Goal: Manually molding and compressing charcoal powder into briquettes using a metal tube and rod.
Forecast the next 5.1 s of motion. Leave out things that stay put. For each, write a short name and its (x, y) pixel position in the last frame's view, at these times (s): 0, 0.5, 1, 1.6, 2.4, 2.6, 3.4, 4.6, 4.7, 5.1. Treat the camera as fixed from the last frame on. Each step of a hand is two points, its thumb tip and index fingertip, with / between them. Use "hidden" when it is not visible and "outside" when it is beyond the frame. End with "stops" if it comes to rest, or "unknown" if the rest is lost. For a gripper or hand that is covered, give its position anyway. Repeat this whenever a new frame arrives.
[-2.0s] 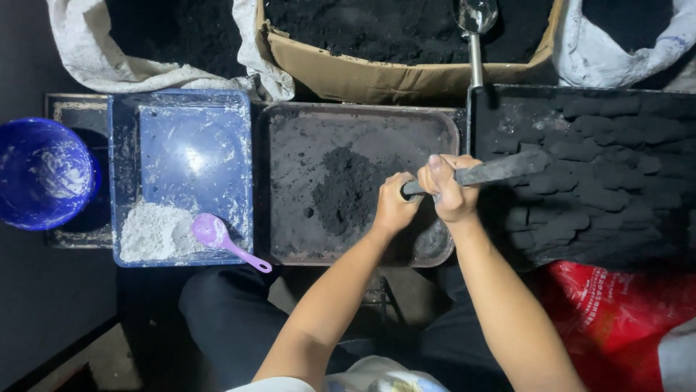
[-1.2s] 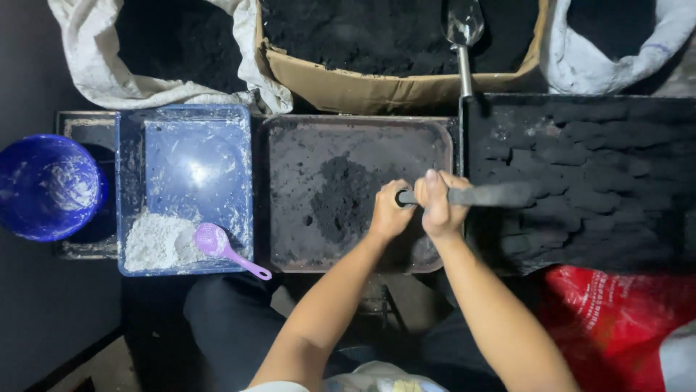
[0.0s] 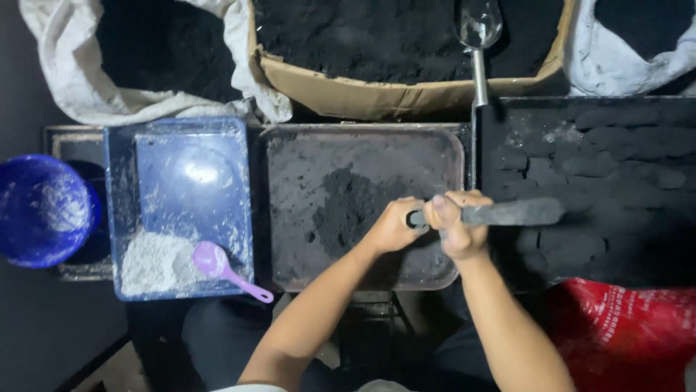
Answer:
long gray metal rod: (446, 217) (450, 222) (463, 259) (454, 231) (451, 227) (454, 235) (471, 226) (492, 260) (491, 265) (466, 263)
short metal molding tube: (410, 221) (410, 219) (412, 222) (410, 221) (409, 221) (410, 220) (412, 226) (437, 224) (435, 229) (421, 225)
left hand: (430, 229)/(423, 223) (431, 225)/(423, 222) (429, 215)/(423, 213) (430, 219)/(423, 213) (428, 214)/(421, 215) (428, 212)/(422, 215) (430, 237)/(422, 233) (463, 223)/(444, 235) (465, 228)/(441, 239) (449, 232)/(430, 226)
right hand: (431, 193)/(441, 234) (452, 190)/(443, 230) (488, 233)/(468, 270) (457, 195)/(461, 241) (446, 200)/(453, 237) (453, 204)/(454, 244) (465, 185)/(476, 227) (510, 208)/(494, 254) (507, 222)/(493, 267) (460, 231)/(460, 277)

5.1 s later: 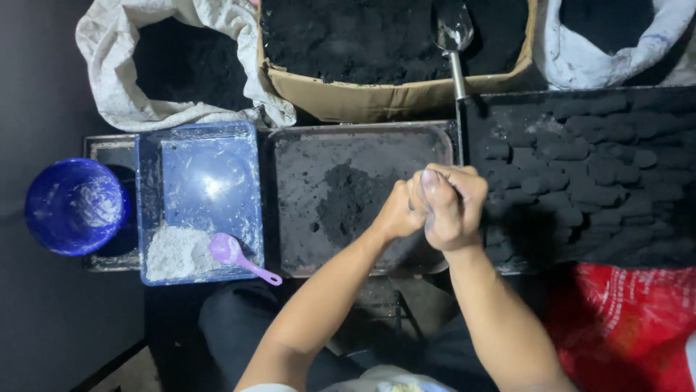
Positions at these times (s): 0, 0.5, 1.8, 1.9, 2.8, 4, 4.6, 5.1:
long gray metal rod: (428, 198) (436, 210) (432, 197) (431, 195) (430, 211) (434, 201) (435, 203) (431, 183)
short metal molding tube: (409, 204) (395, 214) (401, 204) stops
left hand: (434, 207)/(417, 205) (420, 217)/(394, 194) (415, 215)/(410, 210) (416, 215)/(411, 211) (420, 208)/(410, 209) stops
right hand: (419, 169)/(427, 214) (506, 166)/(471, 185) (429, 177)/(453, 214) (432, 181)/(447, 212) (450, 181)/(449, 220) (439, 199)/(442, 229) (426, 168)/(443, 218) (435, 153)/(456, 193)

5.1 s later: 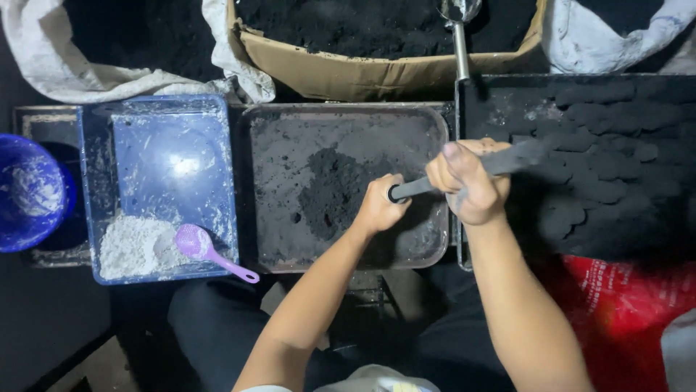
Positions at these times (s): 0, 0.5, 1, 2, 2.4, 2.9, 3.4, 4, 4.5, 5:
long gray metal rod: (437, 181) (444, 201) (439, 210) (445, 215) (454, 240) (444, 198) (434, 181) (443, 244) (441, 232) (435, 202)
right hand: (445, 144)/(466, 194) (472, 155)/(460, 204) (452, 167)/(459, 222) (480, 171)/(458, 218) (502, 199)/(481, 255) (456, 160)/(466, 212) (438, 160)/(464, 196) (475, 204)/(446, 255) (479, 180)/(443, 231) (439, 169)/(452, 220)

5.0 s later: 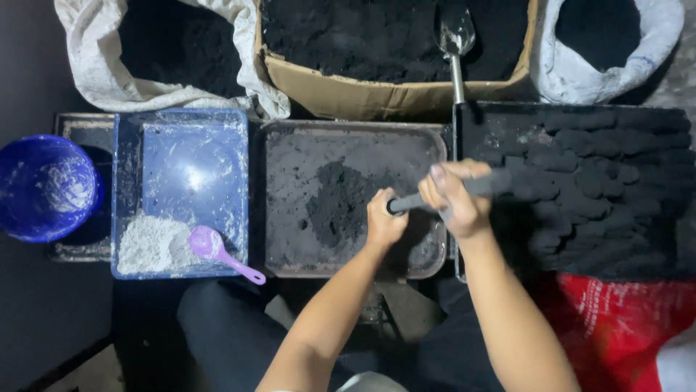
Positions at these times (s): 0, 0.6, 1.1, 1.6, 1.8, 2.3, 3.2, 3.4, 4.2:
long gray metal rod: (430, 197) (418, 210) (436, 210) (431, 196) (423, 193) (425, 205) (435, 189) (435, 193) (427, 196)
right hand: (433, 168)/(444, 214) (412, 183)/(413, 202) (427, 161)/(445, 216) (442, 156)/(449, 207) (418, 166)/(422, 211) (443, 162)/(426, 210) (449, 155)/(453, 197) (461, 158)/(446, 195) (430, 160)/(435, 212)

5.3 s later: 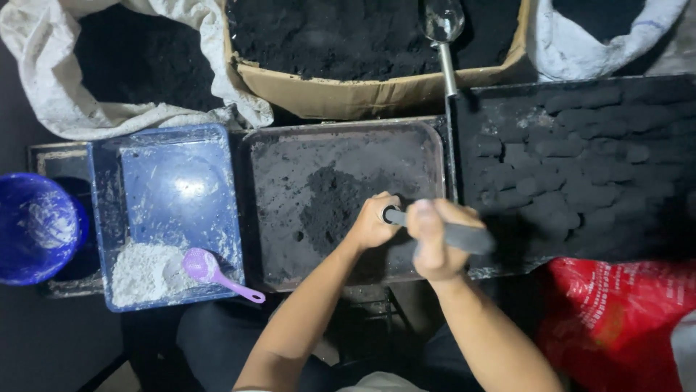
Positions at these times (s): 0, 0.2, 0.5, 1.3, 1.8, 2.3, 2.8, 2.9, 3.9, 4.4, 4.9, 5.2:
long gray metal rod: (422, 226) (422, 225) (419, 214) (423, 225) (434, 233) (404, 225) (402, 234) (417, 226) (412, 210) (433, 212) (419, 223) (388, 227)
right hand: (420, 198)/(414, 238) (419, 201)/(428, 248) (421, 192)/(436, 236) (438, 197)/(430, 239) (439, 189)/(456, 246) (371, 209)/(402, 244) (391, 206)/(397, 231) (406, 188)/(406, 233) (386, 206)/(421, 231) (441, 191)/(449, 221) (411, 185)/(425, 237) (354, 193)/(387, 237)

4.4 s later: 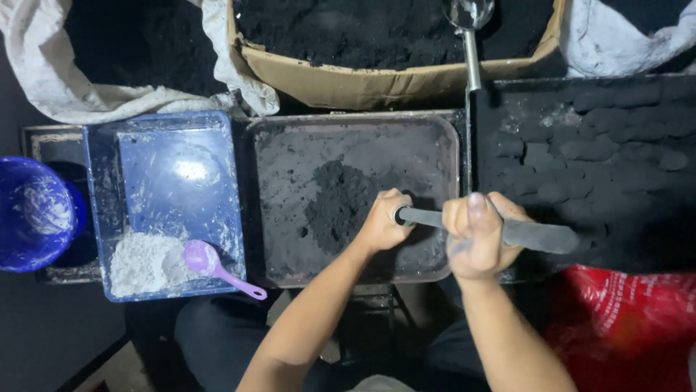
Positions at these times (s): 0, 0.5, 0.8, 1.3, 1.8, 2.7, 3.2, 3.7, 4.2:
long gray metal rod: (455, 223) (441, 240) (407, 243) (434, 224) (441, 233) (450, 224) (446, 227) (507, 291) (532, 322)
left hand: (417, 222)/(407, 220) (413, 224)/(405, 222) (416, 223)/(411, 218) (416, 223)/(407, 220) (415, 224)/(406, 222) (415, 221)/(406, 220) (414, 223)/(405, 222) (409, 222)/(404, 224) (400, 230)/(399, 204)
right hand: (465, 200)/(472, 234) (435, 197)/(447, 254) (369, 203)/(404, 253) (423, 204)/(452, 245) (435, 202)/(435, 240) (449, 204)/(466, 245) (457, 202)/(454, 230) (632, 364)/(657, 371) (569, 323)/(533, 341)

